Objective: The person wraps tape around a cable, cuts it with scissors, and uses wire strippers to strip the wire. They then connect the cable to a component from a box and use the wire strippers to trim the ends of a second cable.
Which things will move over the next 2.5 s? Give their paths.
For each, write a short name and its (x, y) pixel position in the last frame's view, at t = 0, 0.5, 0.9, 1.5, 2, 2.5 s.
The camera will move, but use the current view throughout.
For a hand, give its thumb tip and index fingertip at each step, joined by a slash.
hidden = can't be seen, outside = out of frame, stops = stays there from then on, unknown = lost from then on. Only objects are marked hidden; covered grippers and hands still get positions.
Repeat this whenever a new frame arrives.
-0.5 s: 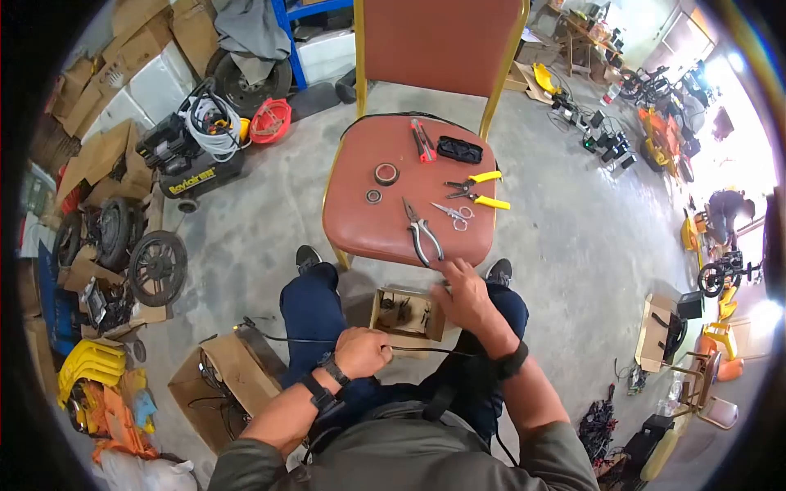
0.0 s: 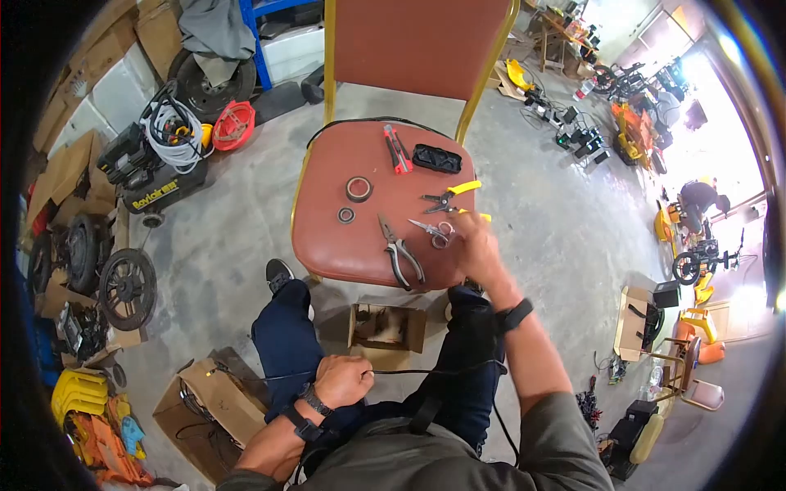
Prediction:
yellow-handled wire strippers: (451, 200) (453, 202) (467, 215) (426, 396) (419, 394) (413, 385)
thin black cable: (376, 372) (378, 366) (382, 367) (403, 359) stops
left hand: (371, 374)/(368, 373) (373, 369)/(369, 368) (375, 369)/(372, 369) (397, 362)/(393, 360) stops
right hand: (450, 237)/(450, 219) (473, 216)/(462, 190) (480, 236)/(480, 223) (431, 419)/(423, 413) (421, 419)/(416, 409) (416, 411)/(414, 387)

